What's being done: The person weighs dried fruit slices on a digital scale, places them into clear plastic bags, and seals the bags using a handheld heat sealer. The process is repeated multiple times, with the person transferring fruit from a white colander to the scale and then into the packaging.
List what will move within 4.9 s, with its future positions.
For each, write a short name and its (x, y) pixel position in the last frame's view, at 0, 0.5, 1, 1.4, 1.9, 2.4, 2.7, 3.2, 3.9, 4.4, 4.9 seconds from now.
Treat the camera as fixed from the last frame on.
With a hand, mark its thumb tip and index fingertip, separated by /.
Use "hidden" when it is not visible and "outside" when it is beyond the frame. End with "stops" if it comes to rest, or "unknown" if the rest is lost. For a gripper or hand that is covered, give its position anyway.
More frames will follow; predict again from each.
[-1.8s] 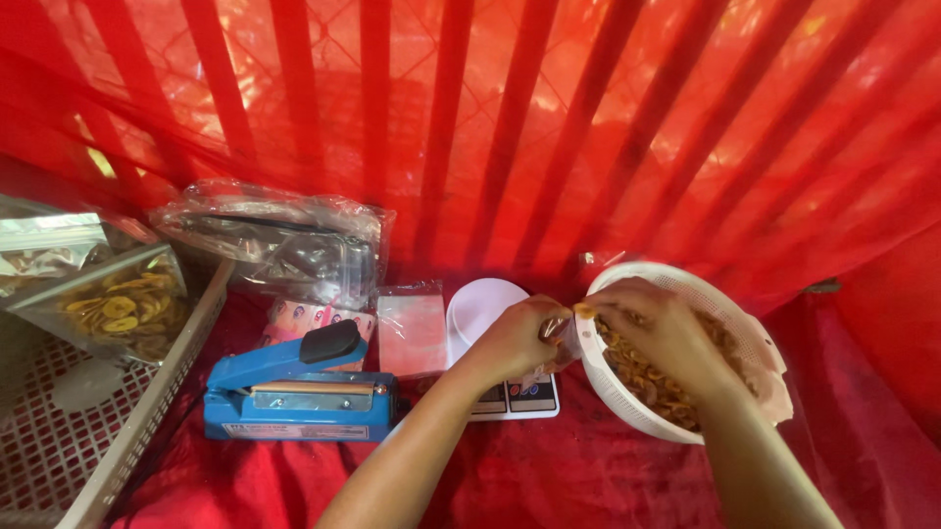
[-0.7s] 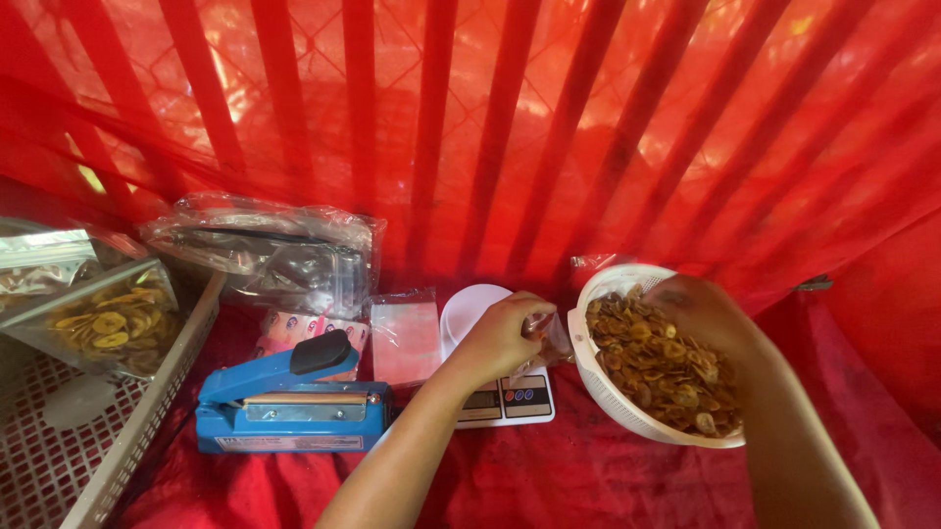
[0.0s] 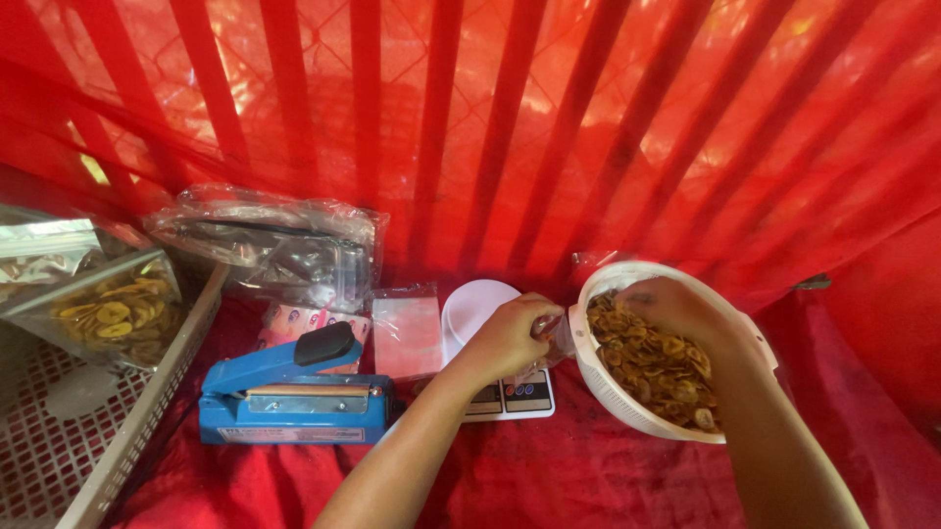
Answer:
right hand: (625, 309)/(620, 305) (625, 311)/(620, 304) (581, 319)/(566, 303) (648, 348)/(641, 330) (627, 345)/(618, 330) (601, 328)/(601, 321) (631, 302)/(624, 287) (626, 311)/(620, 310) (611, 323)/(610, 317) (578, 312)/(565, 304) (627, 359)/(624, 343)

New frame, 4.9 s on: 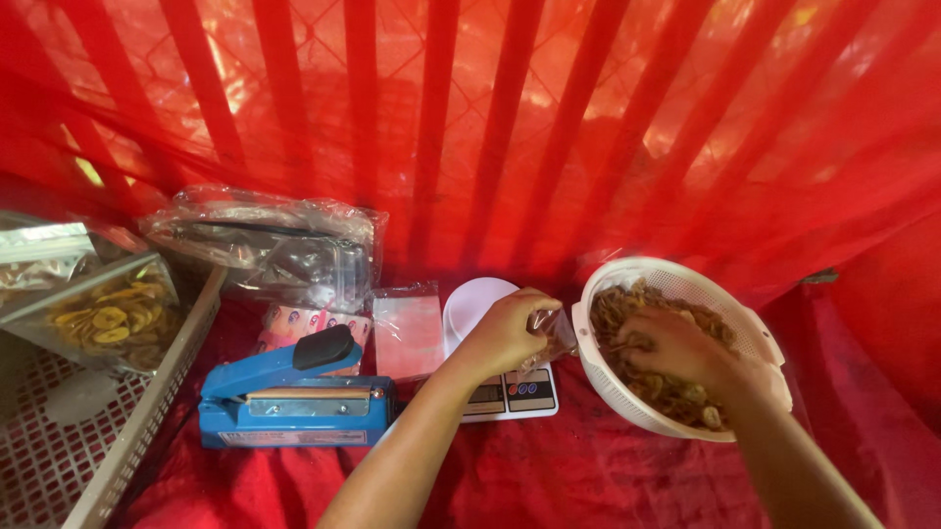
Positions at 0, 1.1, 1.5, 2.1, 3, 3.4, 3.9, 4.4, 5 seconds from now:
right hand: (631, 359)/(627, 342) (582, 307)/(570, 291) (633, 330)/(634, 323) (621, 309)/(615, 300) (643, 315)/(644, 313) (661, 311)/(657, 304) (635, 303)/(632, 298) (635, 316)/(635, 312) (629, 289)/(618, 296)

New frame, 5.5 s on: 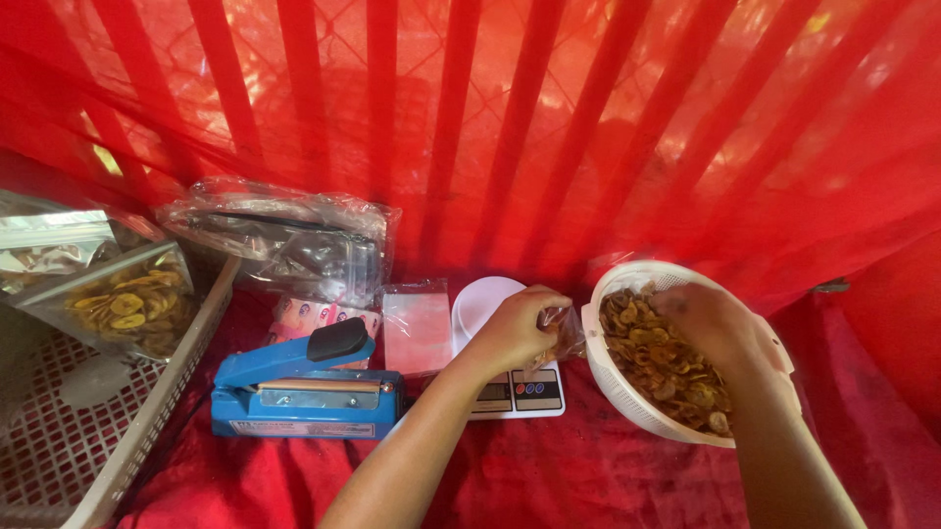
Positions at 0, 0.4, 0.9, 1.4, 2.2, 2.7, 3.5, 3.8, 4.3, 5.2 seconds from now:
small clear plastic bag with fruit slices: (554, 334) (556, 332) (557, 336) (555, 329) (549, 331) (530, 290) (527, 313) (530, 312) (523, 314) (543, 316)
small filled clear packet of fruit slices: (573, 342) (573, 342) (573, 342) (573, 342) (573, 342) (573, 342) (573, 342) (564, 332) (569, 270) (713, 277)
left hand: (551, 331)/(568, 302) (551, 332)/(569, 303) (561, 331)/(572, 313) (548, 333)/(566, 304) (545, 331)/(567, 305) (517, 293)/(532, 273) (515, 322)/(526, 313) (526, 321)/(539, 308) (536, 269)/(537, 236) (542, 323)/(548, 313)
right hand: (669, 303)/(664, 300) (655, 325)/(651, 317) (590, 322)/(574, 313) (653, 316)/(657, 309) (586, 322)/(554, 315) (570, 308)/(548, 284) (619, 353)/(602, 337) (551, 366)/(545, 347) (554, 293)/(558, 259) (713, 278)/(711, 267)

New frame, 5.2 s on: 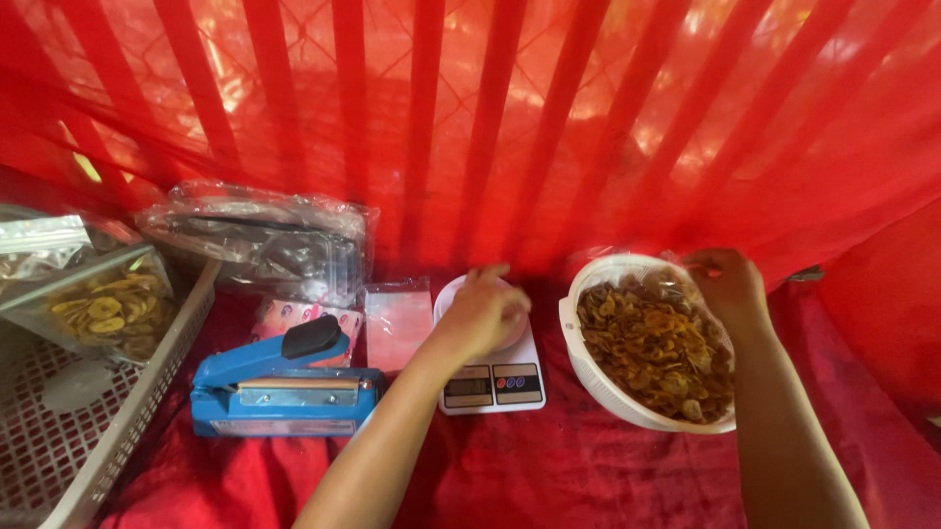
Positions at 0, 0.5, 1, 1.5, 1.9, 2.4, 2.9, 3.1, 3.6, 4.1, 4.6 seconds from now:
small clear plastic bag with fruit slices: (518, 312) (495, 304) (498, 306) (495, 301) (490, 322) (495, 303) (494, 308) (488, 307) (481, 306) (476, 305) (468, 299)
left hand: (517, 319)/(523, 309) (486, 336)/(496, 316) (490, 316)/(497, 308) (494, 292)/(499, 291) (486, 306)/(504, 293) (472, 295)/(495, 274) (480, 326)/(491, 324) (471, 315)/(484, 316) (463, 318)/(473, 316) (454, 306)/(462, 302) (449, 298)/(460, 290)
right hand: (684, 270)/(682, 259) (614, 308)/(600, 304) (604, 306)/(605, 304) (526, 307)/(526, 295) (507, 311)/(504, 298) (521, 303)/(506, 280) (622, 303)/(620, 294) (610, 333)/(605, 320) (578, 326)/(572, 323) (528, 326)/(528, 317) (465, 307)/(474, 289)

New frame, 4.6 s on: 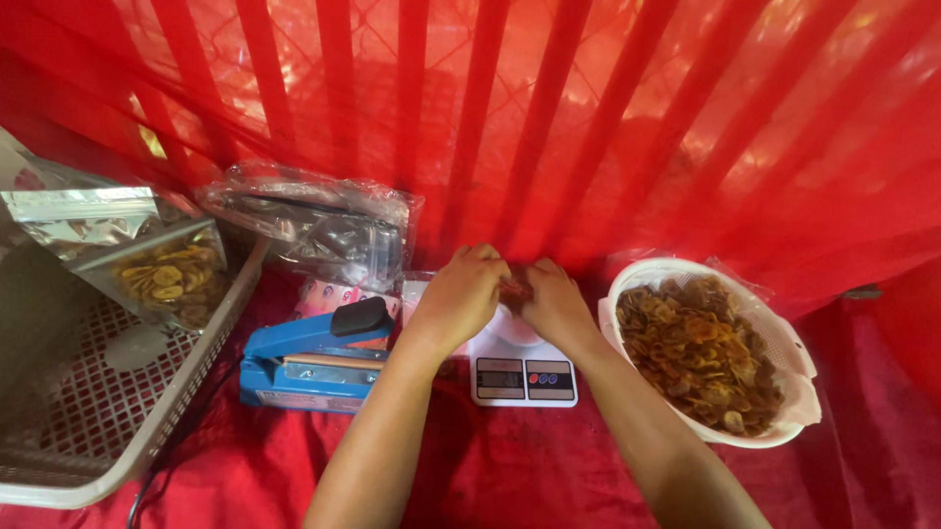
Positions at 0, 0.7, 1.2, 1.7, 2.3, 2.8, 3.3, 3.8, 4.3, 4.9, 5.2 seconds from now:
small clear plastic bag with fruit slices: (513, 291) (520, 292) (520, 292) (522, 290) (546, 315) (533, 324) (535, 322) (539, 308) (547, 314) (542, 299) (541, 298)
dried banana slice: hidden hidden hidden hidden (603, 297) (541, 306) hidden hidden hidden hidden hidden
left hand: (495, 288)/(506, 281) (493, 240)/(498, 222) (509, 276)/(522, 256) (525, 315)/(528, 296) (551, 312)/(556, 314) (522, 320)/(549, 305) (528, 319)/(551, 291) (529, 308)/(551, 278) (540, 318)/(561, 287) (530, 294)/(553, 269) (529, 295)/(553, 270)
right hand: (506, 299)/(516, 281) (658, 250)/(638, 237) (707, 279)/(691, 244) (662, 331)/(653, 323) (621, 309)/(612, 299) (557, 317)/(558, 303) (628, 291)/(621, 279) (670, 304)/(670, 304) (606, 299)/(600, 288) (638, 342)/(639, 337) (660, 330)/(652, 328)

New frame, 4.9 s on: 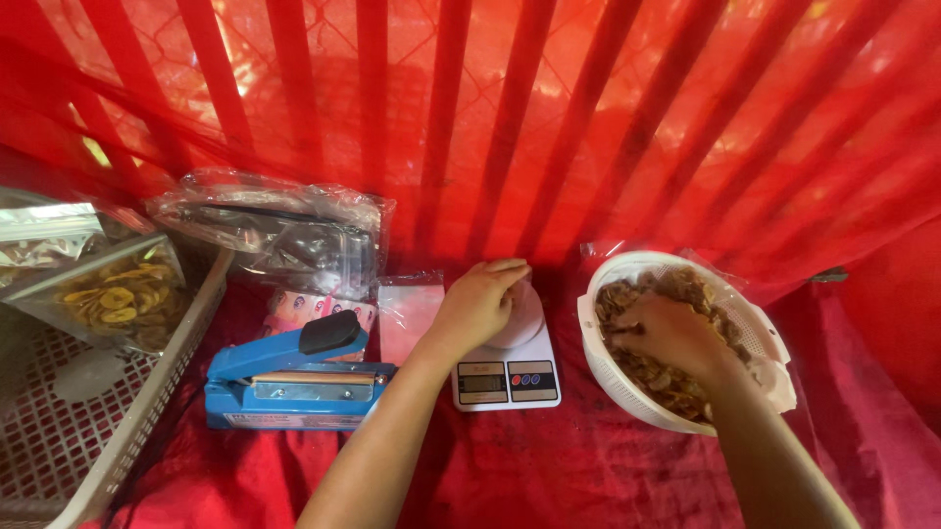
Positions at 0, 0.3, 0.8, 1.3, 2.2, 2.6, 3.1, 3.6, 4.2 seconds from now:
right hand: (617, 337)/(618, 331) (638, 323)/(630, 321) (637, 325)/(638, 321) (638, 328)/(634, 321) (769, 281)/(772, 280) (787, 285)/(792, 283) (711, 284)/(710, 273) (633, 329)/(632, 329) (591, 217)/(588, 215)

